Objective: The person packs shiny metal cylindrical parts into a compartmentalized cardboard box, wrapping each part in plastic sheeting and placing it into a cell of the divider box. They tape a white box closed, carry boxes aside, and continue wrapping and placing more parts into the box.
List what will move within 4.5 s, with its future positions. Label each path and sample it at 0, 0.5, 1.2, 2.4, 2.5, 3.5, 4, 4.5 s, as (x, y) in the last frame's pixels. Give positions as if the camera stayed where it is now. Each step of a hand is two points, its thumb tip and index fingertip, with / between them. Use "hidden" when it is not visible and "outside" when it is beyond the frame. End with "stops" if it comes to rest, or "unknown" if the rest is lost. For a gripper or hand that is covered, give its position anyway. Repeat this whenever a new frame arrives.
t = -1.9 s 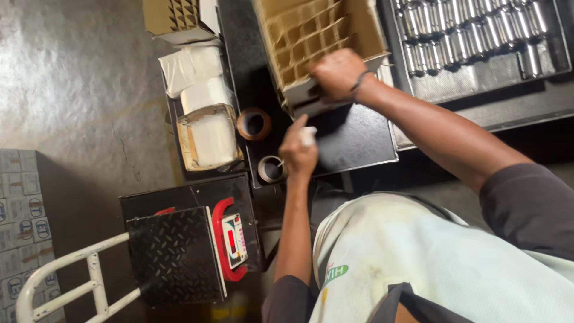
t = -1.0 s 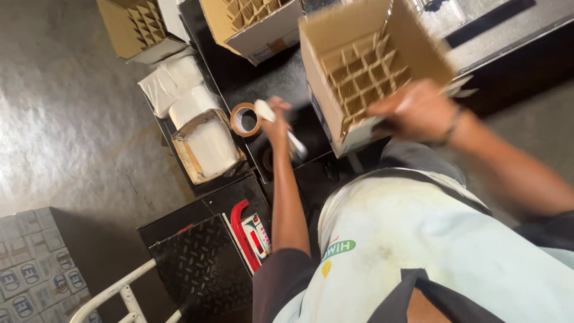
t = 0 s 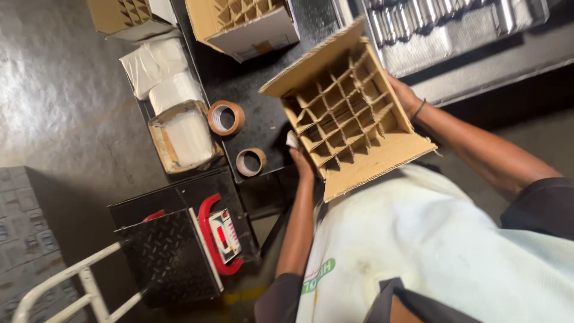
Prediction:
cardboard box with dividers: (345, 112) (358, 142) (342, 154) (330, 85) (328, 85) (317, 86) stops
folded bundle of plastic bags: (292, 141) (283, 155) (259, 134) (287, 129) (307, 151) (339, 117) (343, 107) (366, 117)
shiny metal cylinder: hidden hidden hidden hidden hidden hidden (396, 36) (361, 96)
clear plastic bag: hidden hidden hidden hidden hidden (367, 109) (367, 89) (344, 98)
left hand: (313, 137)/(316, 133) (278, 156)/(274, 147) (265, 127)/(280, 124) (291, 109)/(288, 104) (300, 127)/(303, 118) (348, 111)/(343, 112) (351, 99)/(344, 104) (368, 118)/(372, 106)
right hand: (381, 65)/(367, 72) (342, 82)/(344, 89) (342, 31)/(333, 30) (364, 121)/(374, 80) (366, 121)/(374, 83) (403, 92)/(405, 65) (410, 31)/(408, 48) (376, 104)/(372, 92)

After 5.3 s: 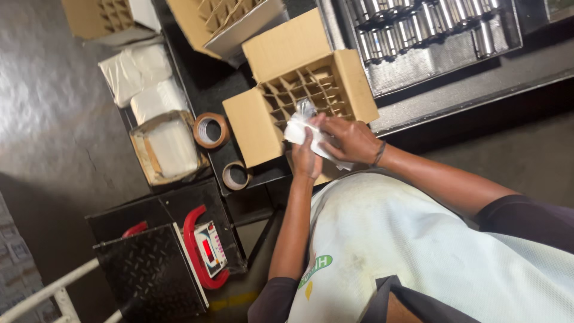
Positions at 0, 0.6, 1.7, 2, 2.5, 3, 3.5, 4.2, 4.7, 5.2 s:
folded bundle of plastic bags: (307, 137) (313, 119) (306, 160) (319, 144) (344, 135) (336, 125) (329, 124) (328, 148) (313, 161) (337, 120)
shiny metal cylinder: hidden (412, 56) (329, 106) stops
shiny metal cylinder: hidden hidden hidden hidden hidden hidden (417, 41) (371, 139) (329, 126) (329, 126)
clear plastic bag: hidden (330, 114) (316, 100) hidden hidden hidden hidden hidden hidden hidden
clear plastic bag: hidden hidden hidden hidden hidden (358, 126) (345, 109) (355, 131) hidden hidden
left hand: (307, 129)/(314, 119) (325, 115)/(321, 121) (302, 140)/(305, 137) (317, 132)/(314, 121) (360, 124)/(358, 121) (353, 119)/(353, 124) (341, 115)/(338, 119) (329, 126)/(335, 122) (313, 145)/(315, 141) (349, 120)/(337, 122)
right hand: (326, 130)/(327, 124) (392, 84)/(403, 53) (334, 114)/(333, 97) (336, 142)/(337, 129) (374, 128)/(360, 108) (364, 119)/(353, 96) (418, 41)/(429, 54) (367, 132)/(353, 122) (356, 117)/(355, 111) (371, 130)/(370, 112)

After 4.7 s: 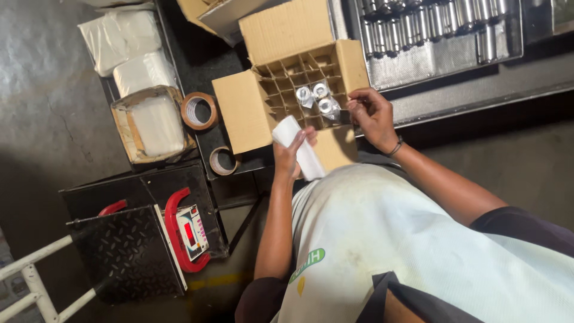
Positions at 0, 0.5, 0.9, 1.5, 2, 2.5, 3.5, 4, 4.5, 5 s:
folded bundle of plastic bags: (299, 147) (328, 107) (316, 110) (363, 121) (296, 156) (313, 127) (356, 118) (342, 117) (333, 132) (290, 149)
shiny metal cylinder: hidden hidden (453, 32) (348, 107) (325, 110) (327, 111) (331, 115) stops
shiny metal cylinder: (486, 45) (486, 45) (486, 45) (486, 45) (486, 45) (486, 45) (486, 45) (432, 68) (379, 136) (360, 137)
clear plastic bag: hidden (342, 119) (345, 102) (334, 108) hidden hidden hidden hidden hidden hidden
clear plastic bag: hidden hidden hidden hidden hidden (356, 120) (384, 122) (369, 107) (369, 134) (339, 130)
left hand: (300, 131)/(303, 127) (340, 108)/(327, 109) (329, 107)/(325, 113) (358, 113)/(360, 111) (291, 138)/(294, 134) (325, 109)/(326, 107) (369, 115)/(370, 116) (355, 109)/(349, 119) (340, 106)/(348, 110) (301, 125)/(303, 125)
right hand: (347, 106)/(346, 100) (360, 121)/(361, 101) (433, 31)/(466, 12) (363, 111)/(362, 98) (324, 117)/(322, 108) (356, 107)/(364, 103) (388, 113)/(382, 85) (432, 66)/(428, 79) (369, 112)/(355, 113) (358, 147)/(358, 122)

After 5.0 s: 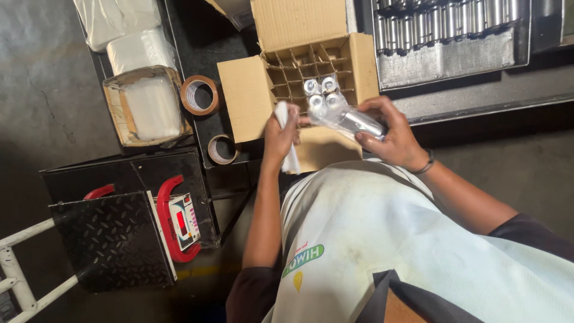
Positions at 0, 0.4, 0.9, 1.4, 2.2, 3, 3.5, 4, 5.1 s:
folded bundle of plastic bags: (286, 135) (287, 143) (313, 102) (303, 116) (319, 112) (319, 121) (274, 121) (298, 128) (284, 126)
shiny metal cylinder: (361, 124) (317, 122) hidden hidden hidden hidden hidden hidden hidden
shiny metal cylinder: hidden hidden hidden (393, 36) (350, 105) (326, 107) (327, 97) (337, 81) (329, 114)
clear plastic bag: hidden hidden (332, 109) (331, 105) (336, 89) (308, 102) (293, 92) (310, 106) (298, 104)
left hand: (299, 110)/(301, 110) (301, 124)/(294, 113) (327, 103)/(323, 103) (315, 118)/(309, 120) (331, 108)/(331, 105) (321, 122)/(324, 115) (283, 115)/(277, 114) (311, 130)/(307, 126) (294, 123)/(293, 121)
right hand: (357, 135)/(359, 110) (331, 136)/(329, 106) (357, 106)/(363, 95) (387, 42)/(397, 6) (363, 117)/(361, 108) (336, 116)/(332, 94) (339, 98)/(334, 88) (304, 116)/(304, 85) (338, 102)/(331, 111)

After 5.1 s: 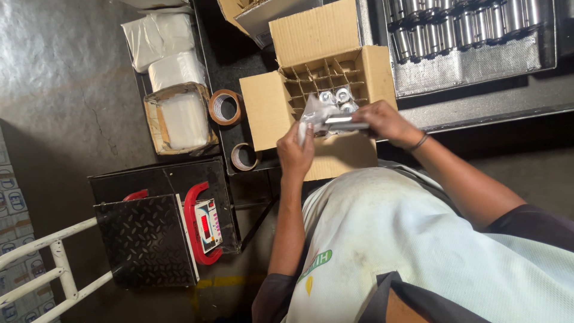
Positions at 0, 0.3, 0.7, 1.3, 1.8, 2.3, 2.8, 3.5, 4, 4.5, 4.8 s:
folded bundle of plastic bags: (302, 134) (322, 140) (291, 167) (324, 145) (320, 122) (317, 130) (304, 120) (324, 119) (355, 132) (309, 157) (311, 156)
shiny metal cylinder: (346, 122) (333, 118) (343, 141) (312, 101) stops
shiny metal cylinder: hidden hidden hidden hidden hidden hidden (410, 44) (400, 73) (352, 114) (317, 85) (319, 86)
clear plastic bag: (316, 112) (309, 100) (320, 141) hidden hidden hidden hidden hidden hidden hidden hidden
clear plastic bag: hidden hidden hidden hidden hidden (349, 144) (330, 113) (346, 112) (334, 116) (313, 91) hidden
left hand: (312, 131)/(311, 129) (330, 141)/(332, 131) (280, 144)/(285, 148) (314, 128)/(317, 116) (332, 127)/(328, 128) (335, 132)/(330, 126) (318, 119)/(312, 120) (336, 111)/(333, 117) (358, 131)/(362, 129) (301, 132)/(303, 138) (308, 144)/(313, 138)
right hand: (355, 110)/(349, 120) (341, 124)/(338, 110) (343, 149)/(337, 136) (328, 130)/(330, 123) (357, 115)/(351, 98) (343, 129)/(344, 126) (386, 61)/(404, 36) (408, 79)/(403, 94) (364, 123)/(360, 110) (319, 94)/(320, 79) (323, 86)/(329, 64)

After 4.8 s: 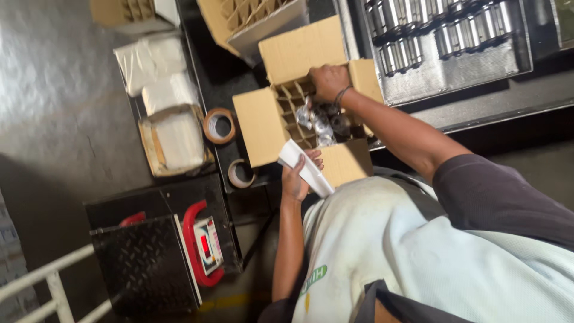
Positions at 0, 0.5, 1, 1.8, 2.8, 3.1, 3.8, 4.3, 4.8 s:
folded bundle of plastic bags: (306, 168) (302, 147) (301, 135) (311, 130) (298, 173) (305, 169) (305, 128) (304, 138) (325, 137)
shiny metal cylinder: (387, 60) (387, 60) (387, 59) (375, 95) (350, 103) (325, 93) (328, 97) stops
shiny metal cylinder: (399, 56) (399, 56) (399, 56) (399, 56) (399, 56) (399, 56) (399, 56) (385, 60) (349, 127)
clear plastic bag: hidden (335, 139) (327, 132) (338, 125) (333, 95) hidden hidden hidden hidden
left hand: (302, 157)/(306, 150) (311, 127)/(313, 126) (311, 134)/(306, 138) (323, 124)/(319, 129) (288, 151)/(291, 152) (303, 153)/(306, 148) (316, 130)/(312, 129) (319, 135)/(316, 139) (333, 135)/(336, 133)
right hand: (313, 99)/(317, 78) (338, 123)/(343, 123) (379, 64)/(402, 44) (393, 97)/(386, 115) (345, 110)/(351, 93) (324, 96)/(328, 84) (339, 132)/(345, 117) (371, 75)/(391, 70) (363, 135)/(361, 128)

